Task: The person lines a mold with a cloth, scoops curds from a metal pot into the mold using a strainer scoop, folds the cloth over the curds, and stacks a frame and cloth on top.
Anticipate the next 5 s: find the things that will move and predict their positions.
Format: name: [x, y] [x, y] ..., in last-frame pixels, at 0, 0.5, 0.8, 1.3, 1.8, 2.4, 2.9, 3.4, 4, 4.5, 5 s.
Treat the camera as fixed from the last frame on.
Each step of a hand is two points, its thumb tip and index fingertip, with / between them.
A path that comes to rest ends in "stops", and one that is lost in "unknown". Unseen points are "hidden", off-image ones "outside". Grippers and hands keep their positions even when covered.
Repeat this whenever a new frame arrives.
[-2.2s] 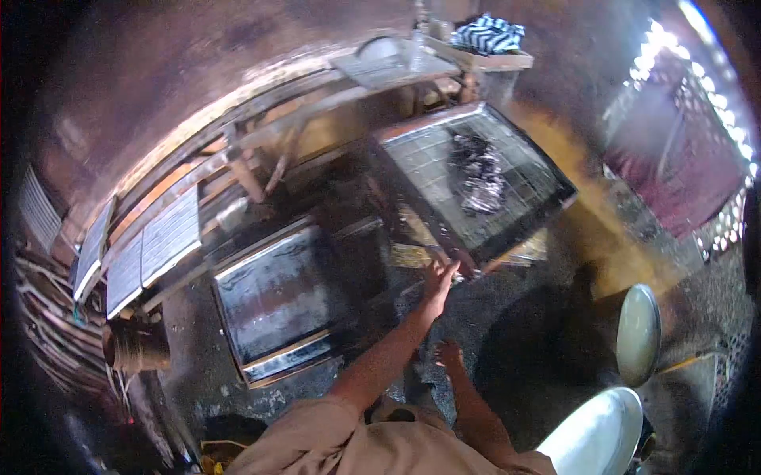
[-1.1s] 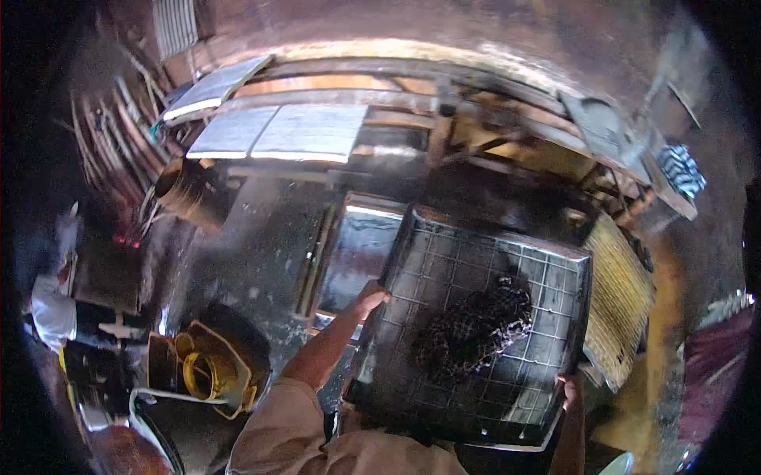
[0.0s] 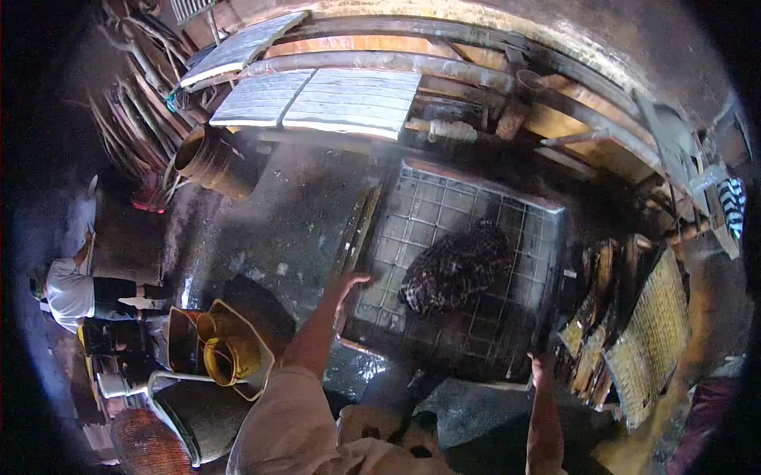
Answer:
dark plaid cloth: [455, 268] [456, 275] [455, 278] [450, 287] [452, 291] [445, 281] [451, 277] [460, 421] outside outside outside
left hand: [369, 278]/[364, 276] [346, 325]/[348, 325] [350, 324]/[349, 326] [344, 334]/[342, 340] [342, 331]/[342, 336] [342, 332]/[344, 324] [339, 318]/[338, 308] [386, 452]/[426, 435] outside outside unknown
right hand: [529, 352]/[542, 344] [525, 378]/[514, 374] [523, 375]/[513, 373] [521, 380]/[516, 377] [519, 385]/[515, 378] [522, 348]/[535, 340] [442, 281]/[458, 271] [475, 465]/[515, 445] outside outside outside

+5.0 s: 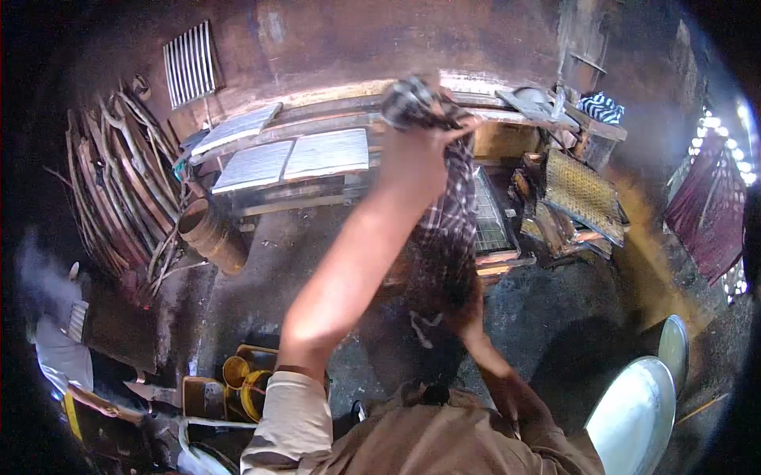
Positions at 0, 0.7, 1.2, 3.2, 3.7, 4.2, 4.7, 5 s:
dark plaid cloth: [442, 208] [518, 232] [379, 192] [467, 294] [477, 203] [471, 209] [475, 215] [462, 227]
left hand: [440, 139]/[472, 124] [573, 207]/[565, 172] outside [259, 267]/[276, 269] [280, 138]/[291, 135] [308, 77]/[319, 88] [314, 76]/[326, 99] [339, 109]/[340, 124]
right hand: [444, 296]/[463, 277] [565, 149]/[588, 134] [540, 332]/[542, 326] [662, 211]/[654, 212] [642, 145]/[637, 143] [637, 119]/[633, 115] [618, 104]/[614, 104] [565, 111]/[568, 111]

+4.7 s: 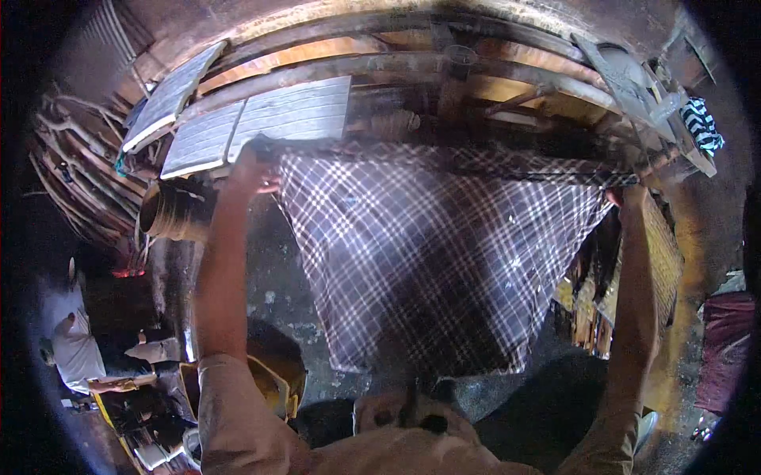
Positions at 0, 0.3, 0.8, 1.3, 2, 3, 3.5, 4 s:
dark plaid cloth: [434, 255] [430, 249] [431, 276] [430, 253] [428, 257] [433, 280] stops
left hand: [249, 134]/[270, 147] [299, 133]/[304, 144] [331, 330]/[324, 328] [291, 351]/[294, 347] [327, 295]/[335, 297] [339, 416]/[338, 410] outside outside
right hand: [630, 167]/[626, 162] [565, 143]/[570, 140] [533, 337]/[536, 331] [534, 361]/[527, 358] [526, 309]/[536, 290] outside outside outside

